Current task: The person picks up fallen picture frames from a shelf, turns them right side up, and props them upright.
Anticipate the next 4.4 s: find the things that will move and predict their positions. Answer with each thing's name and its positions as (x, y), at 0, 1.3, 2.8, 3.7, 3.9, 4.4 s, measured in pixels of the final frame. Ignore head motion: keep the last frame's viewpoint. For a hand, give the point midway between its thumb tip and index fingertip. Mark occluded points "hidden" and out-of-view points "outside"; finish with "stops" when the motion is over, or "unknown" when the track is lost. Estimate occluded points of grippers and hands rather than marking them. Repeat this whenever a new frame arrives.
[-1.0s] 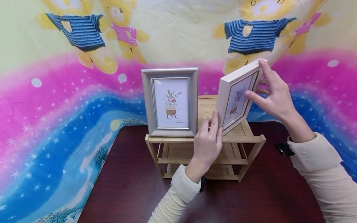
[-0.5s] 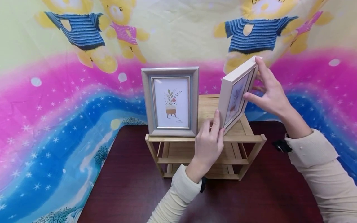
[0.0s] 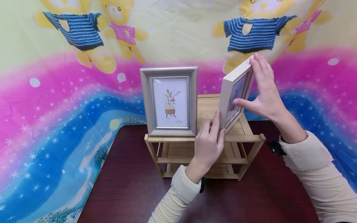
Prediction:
cream wooden picture frame: (235, 96) (236, 97) (232, 98) (233, 100) (233, 100) (230, 102)
right hand: (245, 79) (242, 80) (235, 82) (230, 86) (229, 86) (226, 86)

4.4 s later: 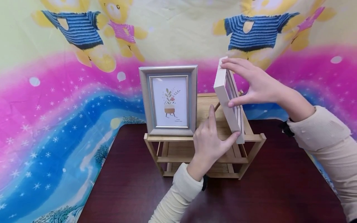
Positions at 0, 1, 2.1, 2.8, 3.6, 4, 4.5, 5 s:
left hand: (228, 119) (228, 117) (221, 116) (217, 114) (213, 113) (219, 119) (215, 119) (211, 119)
right hand: (226, 85) (232, 65) (238, 62) (245, 60) (254, 62) (257, 62) (261, 64) (263, 66)

